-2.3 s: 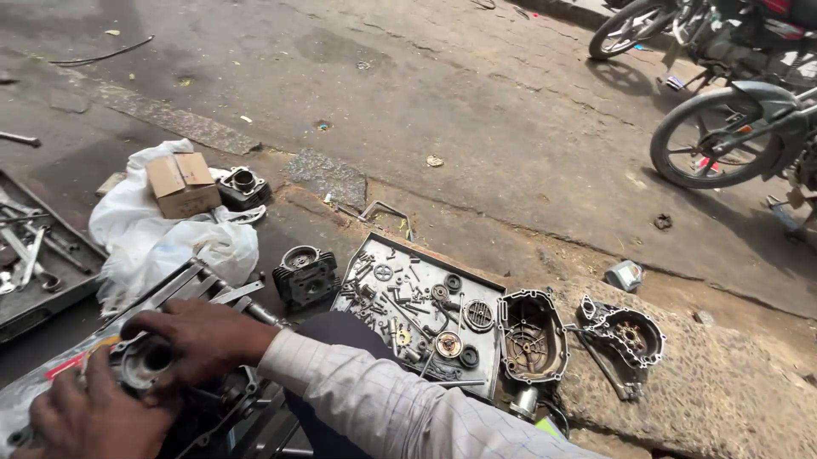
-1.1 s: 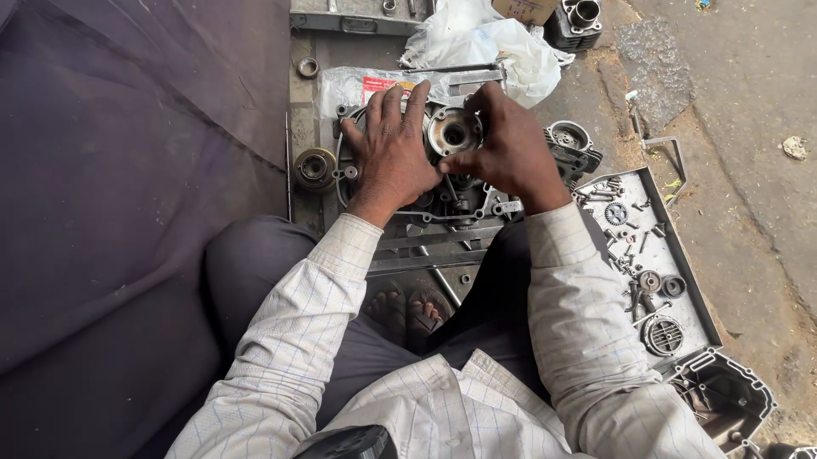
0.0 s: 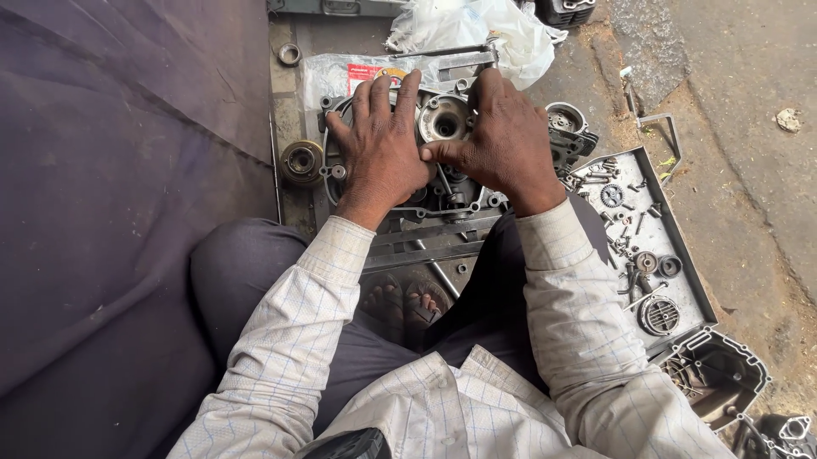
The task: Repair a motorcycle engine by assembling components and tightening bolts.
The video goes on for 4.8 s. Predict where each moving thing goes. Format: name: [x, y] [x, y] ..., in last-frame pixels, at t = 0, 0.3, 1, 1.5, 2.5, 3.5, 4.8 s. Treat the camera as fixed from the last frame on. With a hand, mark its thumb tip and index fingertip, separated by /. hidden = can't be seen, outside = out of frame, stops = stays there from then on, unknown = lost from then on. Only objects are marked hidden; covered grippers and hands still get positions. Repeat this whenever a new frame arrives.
small metal lock nut: hidden hidden hidden [511, 143] [523, 128] [489, 150] [479, 154]
left hand: [427, 161]/[412, 72] [429, 167]/[413, 71] [429, 167]/[410, 72] [419, 170]/[402, 76] [421, 167]/[410, 85] [484, 165]/[466, 159] [472, 170]/[469, 151]
right hand: [419, 159]/[477, 97] [441, 160]/[457, 95] [455, 156]/[464, 103] [511, 159]/[511, 109] [530, 136]/[526, 106] [492, 163]/[499, 111] [482, 164]/[479, 139]

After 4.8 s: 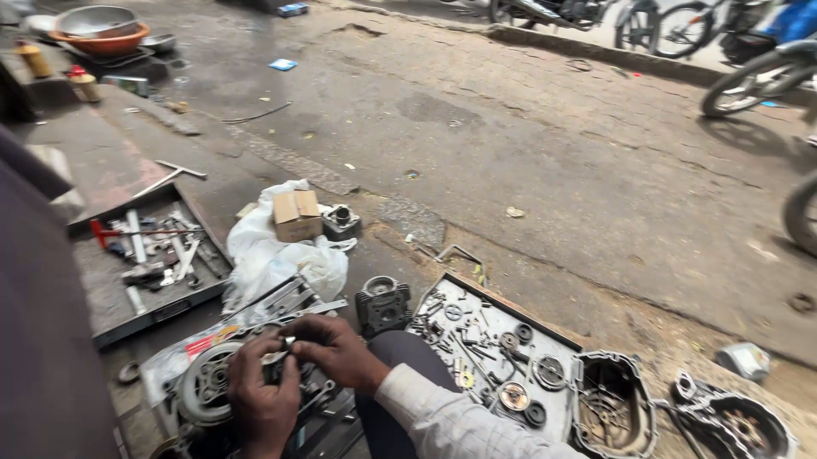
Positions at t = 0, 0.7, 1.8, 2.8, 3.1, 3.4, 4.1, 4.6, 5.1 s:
small metal lock nut: [288, 343] [287, 346] [277, 354] [301, 327] [293, 314] [259, 328] [266, 331] hidden hidden
left hand: [292, 357]/[277, 346] [296, 373]/[267, 331] [302, 383]/[267, 333] [254, 352]/[227, 322] [265, 351]/[216, 315] [292, 343]/[238, 320] [294, 342]/[242, 323] [307, 337]/[256, 319] [307, 339]/[263, 319]
right hand: [294, 348]/[283, 334] [289, 353]/[277, 337] [282, 360]/[268, 345] [304, 329]/[293, 313] [295, 320]/[284, 304] [266, 332]/[258, 315] [272, 330]/[266, 321] [276, 320]/[277, 314] [269, 327]/[274, 313]

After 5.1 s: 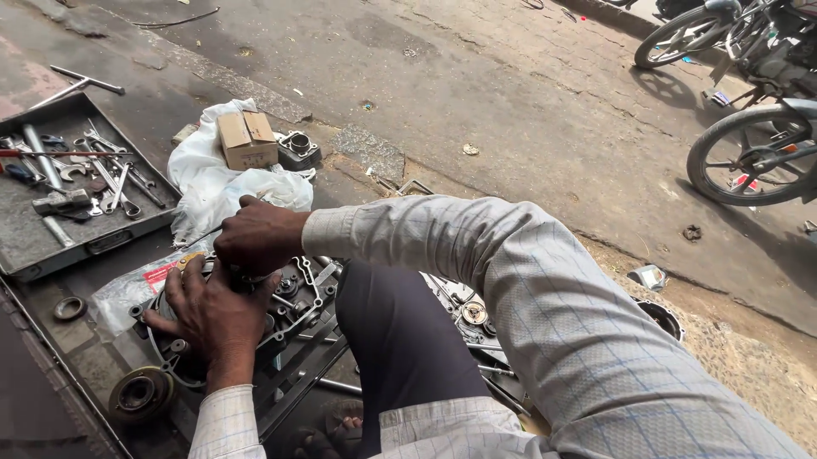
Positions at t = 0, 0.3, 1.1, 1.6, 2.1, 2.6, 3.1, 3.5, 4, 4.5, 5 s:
left hand: [285, 281]/[233, 263] [292, 270]/[244, 256] [291, 268]/[233, 254] [299, 273]/[240, 261] [295, 270]/[236, 258] [292, 269]/[235, 256] [284, 273]/[230, 258] [285, 271]/[227, 255] [286, 270]/[232, 257] [288, 273]/[244, 246] [279, 263]/[219, 242]
right hand: [243, 270]/[247, 256] [253, 254]/[256, 247] [263, 259]/[258, 252] [269, 267]/[259, 271] [258, 247]/[259, 248] [255, 261]/[265, 251] [243, 255]/[255, 255] [256, 264]/[250, 269] [250, 261]/[241, 260] [271, 245]/[275, 214] [339, 263]/[354, 209]

